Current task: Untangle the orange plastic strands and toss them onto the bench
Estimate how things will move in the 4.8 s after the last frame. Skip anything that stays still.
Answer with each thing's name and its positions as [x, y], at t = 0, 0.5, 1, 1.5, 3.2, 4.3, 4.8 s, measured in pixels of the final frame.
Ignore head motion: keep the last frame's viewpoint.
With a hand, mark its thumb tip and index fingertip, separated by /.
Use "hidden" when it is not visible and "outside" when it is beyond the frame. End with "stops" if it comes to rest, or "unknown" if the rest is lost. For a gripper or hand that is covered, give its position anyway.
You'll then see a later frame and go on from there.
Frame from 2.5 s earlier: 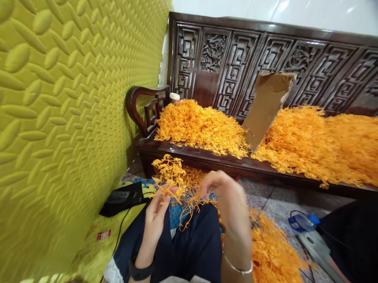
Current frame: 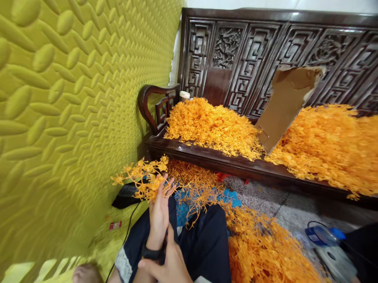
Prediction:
orange plastic branched sprig: [145, 178] [153, 175] [164, 178] [186, 189] [180, 196] [198, 212] [185, 194]
left hand: [161, 187]/[165, 179] [162, 186]/[168, 184] [172, 194]/[175, 188] [186, 198]/[183, 204] [181, 205]/[181, 221] [195, 222]/[190, 236] [186, 211]/[189, 219]

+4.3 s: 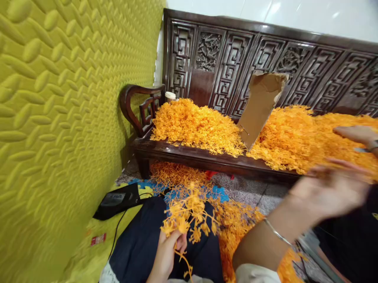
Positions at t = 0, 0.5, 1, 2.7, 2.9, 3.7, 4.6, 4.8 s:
orange plastic branched sprig: [188, 212] [174, 195] [172, 197] [178, 211] [173, 203] [176, 203] [184, 209] [181, 207]
left hand: [185, 222]/[181, 238] [176, 212]/[179, 220] [176, 209]/[178, 210] [179, 227]/[178, 244] [174, 219]/[175, 234] [178, 220]/[177, 234] [177, 221]/[175, 243] [175, 220]/[174, 241]

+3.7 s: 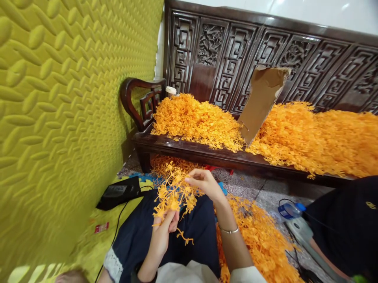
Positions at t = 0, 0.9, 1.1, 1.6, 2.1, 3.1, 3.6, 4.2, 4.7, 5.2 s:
orange plastic branched sprig: [175, 193] [182, 199] [180, 197] [187, 204] [203, 219] [178, 212] [178, 208] [181, 219] [191, 215] [186, 219]
small orange plastic floret: hidden hidden hidden hidden [217, 181] [288, 158] hidden hidden hidden hidden
left hand: [176, 208]/[176, 222] [175, 209]/[173, 229] [174, 209]/[172, 228] [179, 210]/[180, 229] [192, 221]/[188, 241] [169, 207]/[164, 209] [166, 207]/[164, 220] [173, 210]/[171, 236] [182, 214]/[179, 235] [174, 209]/[169, 231]
right hand: [186, 179]/[188, 181] [237, 133]/[234, 127] [203, 149]/[205, 143] [192, 166]/[191, 174] [219, 163]/[215, 172] [286, 153]/[280, 141] [188, 169]/[182, 173] [175, 196]/[173, 200] [198, 167]/[197, 169] [341, 152]/[337, 144]

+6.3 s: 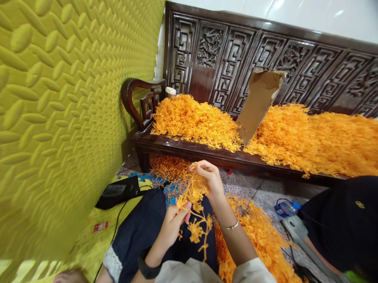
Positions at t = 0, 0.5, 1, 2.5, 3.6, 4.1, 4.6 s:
orange plastic branched sprig: [196, 204] [179, 212] [179, 214] [208, 231] [180, 196] [178, 191] [201, 220]
small orange plastic floret: [195, 175] [297, 135] hidden hidden hidden hidden hidden
left hand: [189, 204]/[184, 227] [175, 205]/[169, 228] [179, 202]/[174, 222] [200, 232]/[187, 269] [166, 193]/[170, 213] [173, 196]/[176, 212] [193, 224]/[189, 253]
right hand: [199, 162]/[199, 164] [258, 128]/[264, 117] [172, 209]/[164, 200] [216, 200]/[210, 198] [199, 177]/[195, 172] [186, 193]/[183, 187] [230, 183]/[232, 188]

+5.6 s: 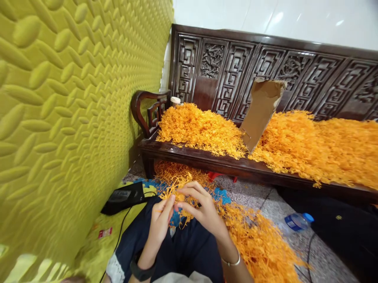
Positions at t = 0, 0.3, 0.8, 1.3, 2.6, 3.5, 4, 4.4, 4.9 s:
orange plastic branched sprig: [179, 197] [180, 200] [202, 214] [194, 218] [200, 224] [178, 200] [181, 208] [180, 208] [197, 205]
small orange plastic floret: hidden hidden [210, 199] [306, 163] hidden hidden hidden hidden hidden
left hand: [175, 196]/[176, 213] [177, 199]/[179, 217] [198, 218]/[195, 241] [180, 215]/[178, 239] [190, 214]/[187, 237] [163, 198]/[163, 219] [170, 200]/[173, 218] [170, 202]/[173, 220] [188, 211]/[185, 232]
right hand: [181, 205]/[179, 196] [185, 202]/[186, 200] [209, 195]/[210, 198] [313, 160]/[323, 164] [208, 186]/[210, 186] [219, 135]/[222, 127] [180, 201]/[181, 198] [183, 206]/[183, 201] [211, 183]/[213, 186]

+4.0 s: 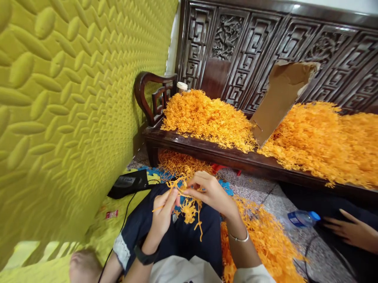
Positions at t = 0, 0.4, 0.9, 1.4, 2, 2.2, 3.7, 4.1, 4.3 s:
orange plastic branched sprig: [186, 200] [186, 199] [204, 198] [216, 202] [193, 206] [184, 193] [206, 205] [208, 208] [209, 207]
small orange plastic floret: hidden hidden [219, 179] [237, 185] [350, 195] [327, 130] hidden hidden hidden
left hand: [175, 190]/[177, 208] [175, 193]/[177, 210] [194, 203]/[190, 223] [211, 213]/[205, 232] [179, 209]/[173, 228] [170, 193]/[168, 214] [202, 221]/[196, 241] [204, 224]/[197, 245] [203, 229]/[195, 249]
right hand: [186, 193]/[187, 189] [189, 198]/[189, 192] [220, 176]/[221, 180] [246, 180]/[244, 183] [340, 189]/[339, 199] [304, 134]/[314, 132] [240, 188]/[241, 195] [248, 194]/[248, 200] [252, 197]/[251, 202]

